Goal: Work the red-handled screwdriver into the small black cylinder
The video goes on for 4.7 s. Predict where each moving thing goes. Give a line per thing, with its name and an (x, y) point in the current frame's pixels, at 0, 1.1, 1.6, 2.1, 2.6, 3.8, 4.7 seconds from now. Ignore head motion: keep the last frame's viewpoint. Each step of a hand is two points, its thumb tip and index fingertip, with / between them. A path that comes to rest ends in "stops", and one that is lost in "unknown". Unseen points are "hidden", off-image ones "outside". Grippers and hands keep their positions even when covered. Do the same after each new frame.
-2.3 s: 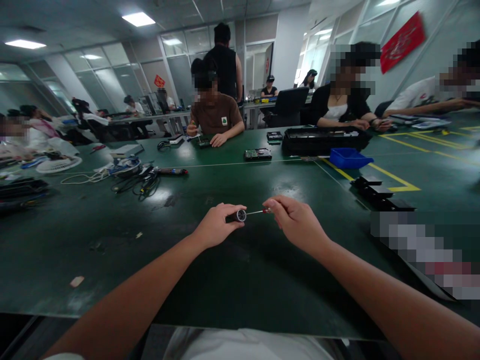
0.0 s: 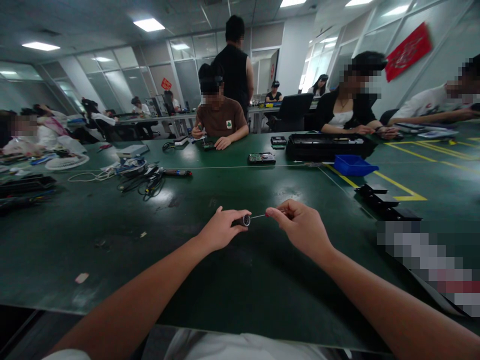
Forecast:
red-handled screwdriver: (267, 215) (269, 216) (270, 216) (269, 216) (270, 217) (273, 208) (277, 202)
small round black insert: hidden hidden hidden hidden hidden (246, 218) (257, 225)
right hand: (267, 208)/(275, 217) (273, 204)/(267, 209) (274, 205)/(267, 214) (273, 206)/(264, 208) (274, 207)/(266, 205) (281, 196)/(277, 204) (289, 197)/(282, 198)

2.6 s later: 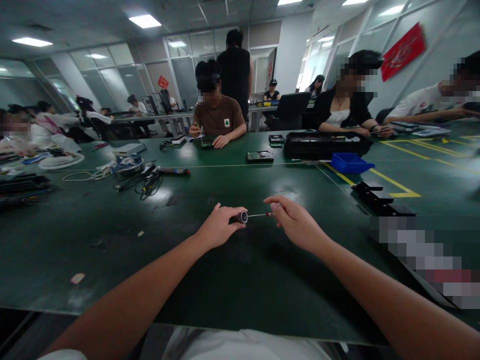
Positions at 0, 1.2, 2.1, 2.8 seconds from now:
red-handled screwdriver: (268, 214) (271, 206) (275, 199) (275, 200)
small round black insert: hidden (244, 216) (255, 222) hidden
left hand: (243, 224)/(249, 213) (243, 223)/(248, 209) (248, 223)/(246, 210) (249, 216)/(251, 216)
right hand: (272, 204)/(264, 202) (279, 194)/(275, 202) (287, 194)/(280, 195) (287, 194)/(280, 195)

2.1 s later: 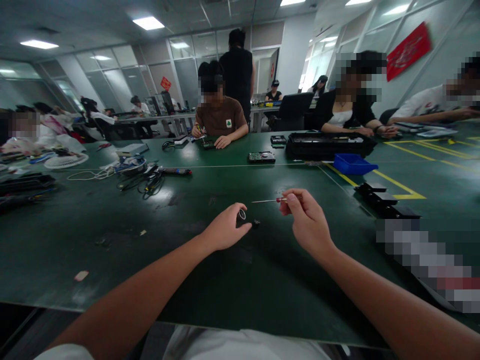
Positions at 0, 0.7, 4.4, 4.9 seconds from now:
red-handled screwdriver: (277, 200) (277, 200) (269, 209) (270, 208)
small black cylinder with silver rim: hidden hidden (95, 206) (165, 191)
left hand: (250, 223)/(247, 210) (251, 217)/(253, 217) (96, 201)/(92, 193) (161, 189)/(167, 174)
right hand: (289, 195)/(282, 196) (290, 195)/(282, 196) (276, 201)/(271, 205) (277, 200)/(273, 203)

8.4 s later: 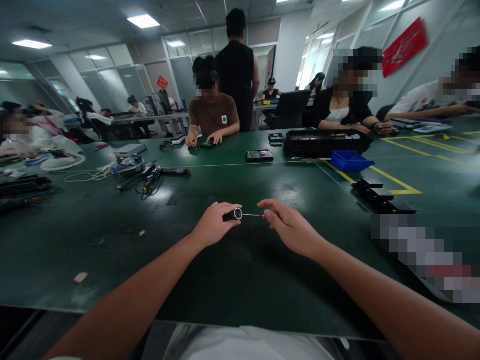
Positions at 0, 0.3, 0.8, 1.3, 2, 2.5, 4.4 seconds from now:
red-handled screwdriver: (263, 216) (263, 213) (263, 211) (267, 205) (277, 193) stops
small black cylinder with silver rim: (234, 214) (235, 215) (236, 217) (238, 217) (240, 214) (262, 227) (90, 216)
small round black insert: hidden hidden hidden (244, 216) (271, 230) (271, 231) hidden
left hand: (239, 221)/(243, 207) (239, 222)/(244, 207) (241, 224)/(245, 210) (242, 221)/(248, 207) (244, 221)/(249, 209) (272, 234)/(273, 224) (92, 211)/(97, 203)
right hand: (266, 210)/(257, 206) (266, 209)/(261, 203) (266, 208)/(261, 202) (275, 195)/(271, 202) (285, 188)/(281, 189) stops

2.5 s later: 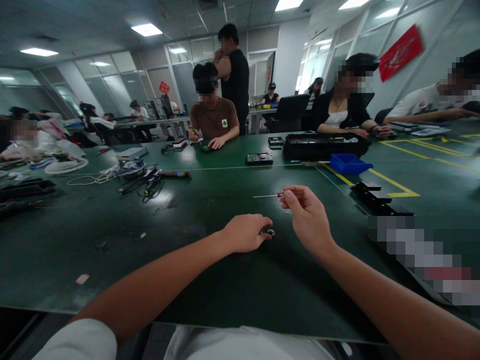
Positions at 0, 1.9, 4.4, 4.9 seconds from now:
small black cylinder with silver rim: (262, 229) (93, 218) hidden hidden
left hand: (272, 236)/(272, 226) (95, 213)/(100, 205) unknown

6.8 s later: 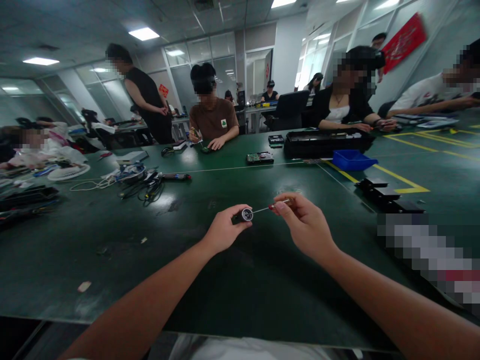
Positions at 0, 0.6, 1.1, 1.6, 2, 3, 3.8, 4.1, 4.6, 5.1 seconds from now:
small round black insert: hidden hidden hidden hidden hidden hidden hidden hidden (244, 219) (263, 234)
right hand: (276, 204)/(273, 201) (276, 201)/(269, 212) (276, 202)/(269, 206) (274, 203)/(269, 207) (275, 202)/(269, 205) (272, 207)/(265, 210) (270, 206)/(268, 213) (274, 209)/(271, 207) (273, 206)/(270, 201) (283, 194)/(279, 202)

